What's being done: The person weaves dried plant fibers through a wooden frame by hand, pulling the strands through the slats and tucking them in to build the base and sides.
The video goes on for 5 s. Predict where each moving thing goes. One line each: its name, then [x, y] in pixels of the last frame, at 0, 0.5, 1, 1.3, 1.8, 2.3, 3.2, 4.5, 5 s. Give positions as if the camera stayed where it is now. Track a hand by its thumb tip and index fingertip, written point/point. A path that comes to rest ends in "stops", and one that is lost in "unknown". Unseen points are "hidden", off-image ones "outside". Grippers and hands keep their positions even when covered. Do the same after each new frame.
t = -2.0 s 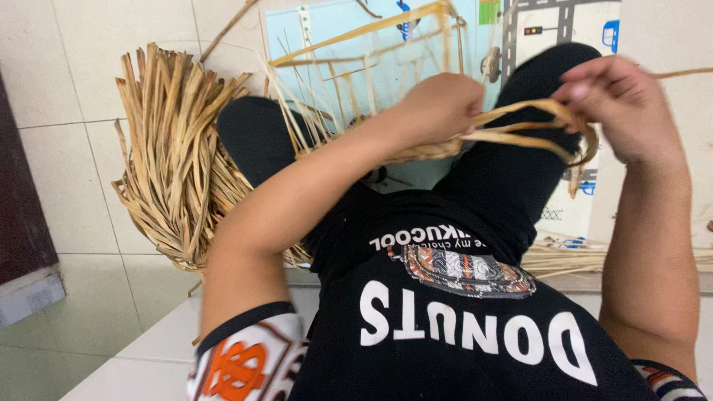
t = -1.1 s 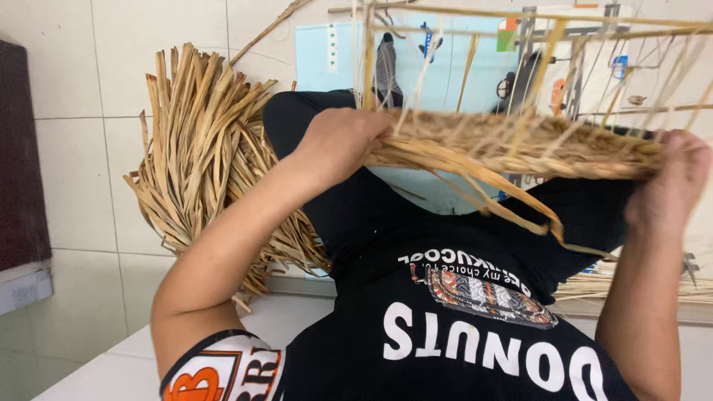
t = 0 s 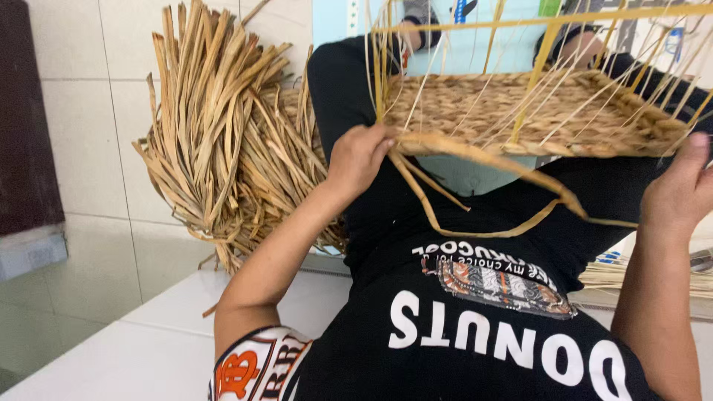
woven basket with yellow frame: [535, 89] [537, 91] [535, 90] [538, 90] [537, 90] [542, 89] [539, 88] [515, 89] [515, 94]
dried fiber weaving strands: [490, 167] [496, 138] [518, 167] [543, 171] [519, 174] [545, 181] [541, 191] [496, 156] [490, 154]
left hand: [392, 141]/[392, 135] [405, 139]/[405, 131] [420, 137]/[416, 132] [423, 139]/[421, 132] [430, 140]/[434, 132] [439, 138]/[432, 131] [440, 137]/[444, 130] [432, 131]/[434, 128] [410, 131]/[414, 130]
right hand: [696, 137]/[682, 126] [424, 148]/[417, 151] [455, 169]/[435, 158] [466, 157]/[470, 143] [435, 184]/[444, 164] [465, 175]/[460, 164] [473, 177]/[457, 177] [524, 162]/[530, 157] [518, 147]/[527, 151]

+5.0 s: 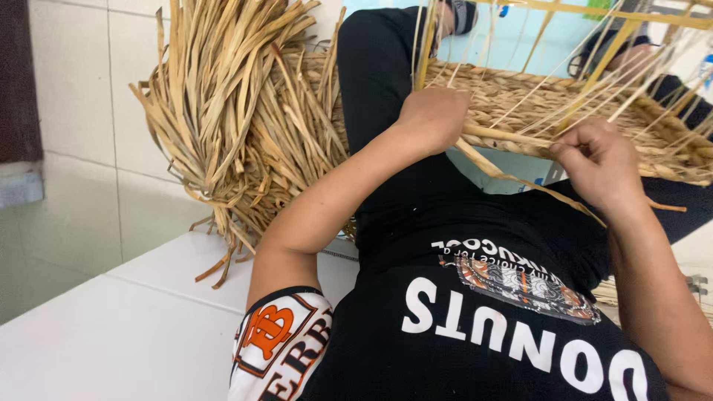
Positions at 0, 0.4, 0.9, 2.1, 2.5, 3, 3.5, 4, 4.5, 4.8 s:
woven basket with yellow frame: [570, 91] [559, 95] [544, 84] [570, 93] [570, 93] [581, 97] [576, 99] [579, 101] [587, 98] [586, 95]
dried fiber weaving strands: [529, 150] [522, 143] [508, 139] [528, 166] [528, 166] [500, 155] [490, 164] [498, 162] [566, 167] [602, 127]
long pale dried fiber strand: hidden hidden [302, 125] [543, 127] [574, 164] [612, 177] [603, 164] [616, 171] hidden hidden
left hand: [450, 115]/[453, 114] [461, 109]/[457, 112] [323, 128]/[319, 131] [424, 85]/[429, 77] [499, 150]/[500, 146] [472, 109]/[471, 94] [462, 130]/[460, 128] [476, 117]/[482, 112] [481, 131]/[480, 125] [482, 125]/[481, 119]
right hand: [558, 148]/[565, 154] [575, 146]/[570, 146] [606, 150]/[608, 142] [644, 183]/[644, 180] [556, 175]/[570, 145] [493, 149]/[498, 143] [468, 128]/[477, 124] [487, 184]/[501, 163] [508, 137]/[514, 114] [534, 126]/[498, 144]

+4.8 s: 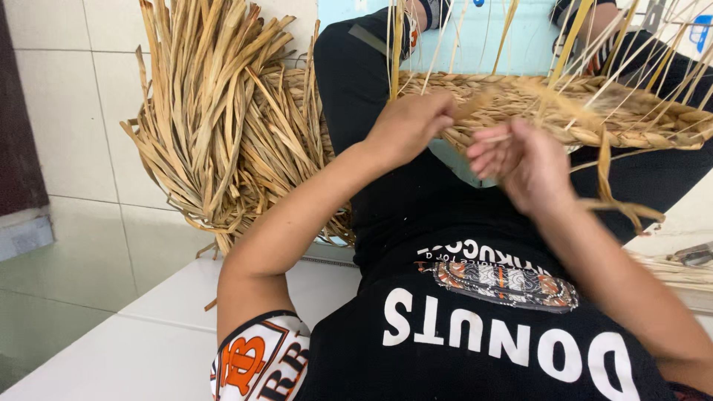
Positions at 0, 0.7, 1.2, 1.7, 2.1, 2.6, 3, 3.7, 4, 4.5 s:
dried fiber weaving strands: [563, 111] [495, 228] [530, 167] [555, 161] [578, 162] [603, 143] [571, 142] [592, 145] [591, 160] [597, 146]
left hand: [451, 122]/[448, 116] [455, 131]/[453, 129] [449, 127]/[454, 122] [455, 103]/[451, 93] [464, 123]/[467, 117] [471, 126]/[469, 117] [462, 136]/[463, 126] [464, 121]/[470, 113] [464, 107]/[458, 106] [467, 114]/[477, 107]
right hand: [500, 117]/[469, 138] [467, 234]/[452, 216] [566, 145]/[584, 118] [548, 187]/[563, 180] [480, 183]/[499, 156] [506, 156]/[508, 139] [489, 112]/[494, 116] [486, 122]/[495, 107] [481, 125]/[499, 116] [495, 135]/[504, 133]

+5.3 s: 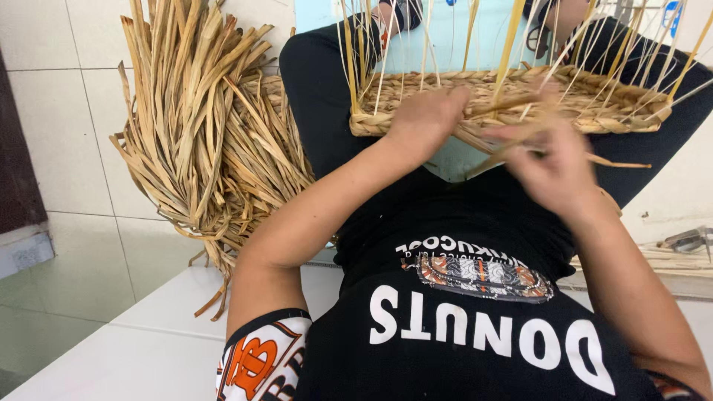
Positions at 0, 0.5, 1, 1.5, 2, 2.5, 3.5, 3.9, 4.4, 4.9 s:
dried fiber weaving strands: [529, 128] [535, 148] [557, 134] [572, 98] [576, 95] [560, 157] [562, 144] [566, 139] [589, 91] [569, 92]
left hand: [456, 112]/[458, 105] [455, 120]/[453, 120] [468, 120]/[460, 119] [467, 109]/[466, 105] [459, 127]/[457, 121] [470, 129]/[470, 124] [474, 104]/[478, 89] [481, 122]/[487, 114] [485, 115]/[480, 107] [479, 109]/[480, 102]
right hand: [509, 151]/[510, 130] [512, 133]/[521, 130] [505, 135]/[516, 138] [489, 132]/[498, 117] [477, 122]/[481, 114] [483, 107]/[494, 109] [522, 119]/[527, 122] [506, 124]/[520, 109] [508, 149]/[520, 124] [510, 103]/[506, 101]

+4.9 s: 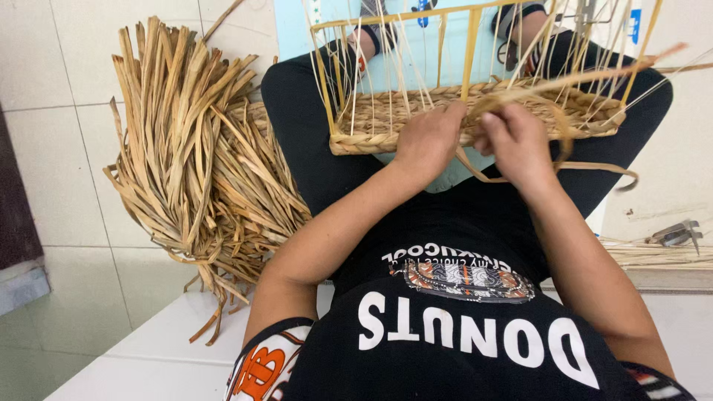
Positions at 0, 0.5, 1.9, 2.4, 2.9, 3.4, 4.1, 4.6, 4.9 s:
woven basket with yellow frame: [477, 87] [476, 89] [470, 78] [473, 74] [473, 84] [473, 84] [462, 84] stops
dried fiber weaving strands: [535, 106] [513, 59] [557, 164] [561, 154] [535, 143] [517, 178] [537, 141] [527, 145] [527, 150]
left hand: [454, 124]/[455, 117] [453, 128]/[453, 123] [459, 106]/[449, 104] [465, 109]/[471, 103] [464, 142]/[472, 127] [465, 125]/[463, 119] [474, 126]/[471, 113] [477, 123]/[467, 124] [487, 116]/[490, 113]
right hand: [482, 118]/[478, 117] [521, 58]/[542, 32] [609, 161]/[615, 163] [682, 158]/[636, 163] [530, 154]/[542, 150] [481, 125]/[494, 116] [632, 175]/[710, 122] [532, 155]/[545, 155] [533, 154]/[548, 151]

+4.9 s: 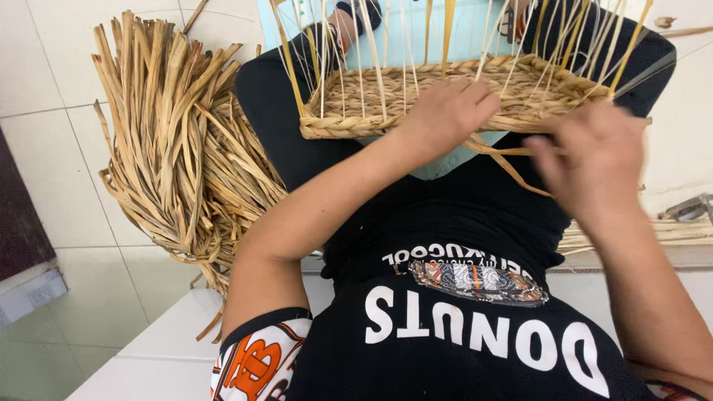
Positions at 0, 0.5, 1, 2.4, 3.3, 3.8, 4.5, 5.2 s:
woven basket with yellow frame: [457, 69] [461, 70] [453, 72] [454, 69] [449, 64] [443, 69] [442, 71] [431, 64]
dried fiber weaving strands: [524, 136] [546, 93] [564, 127] [539, 176] [581, 135] [565, 133] [558, 160] [551, 135]
left hand: [481, 102]/[484, 99] [491, 114]/[482, 111] [476, 123]/[479, 112] [503, 119]/[502, 113] [493, 115]/[502, 106] [511, 106]/[516, 95] [511, 119]/[513, 113] [513, 108]/[514, 102]
right hand: [530, 140]/[545, 135] [564, 116]/[578, 93] [524, 121]/[511, 135] [541, 130]/[540, 115] [591, 127]/[614, 107] [554, 138]/[568, 133] [582, 107]/[551, 120] [560, 139]/[591, 96]

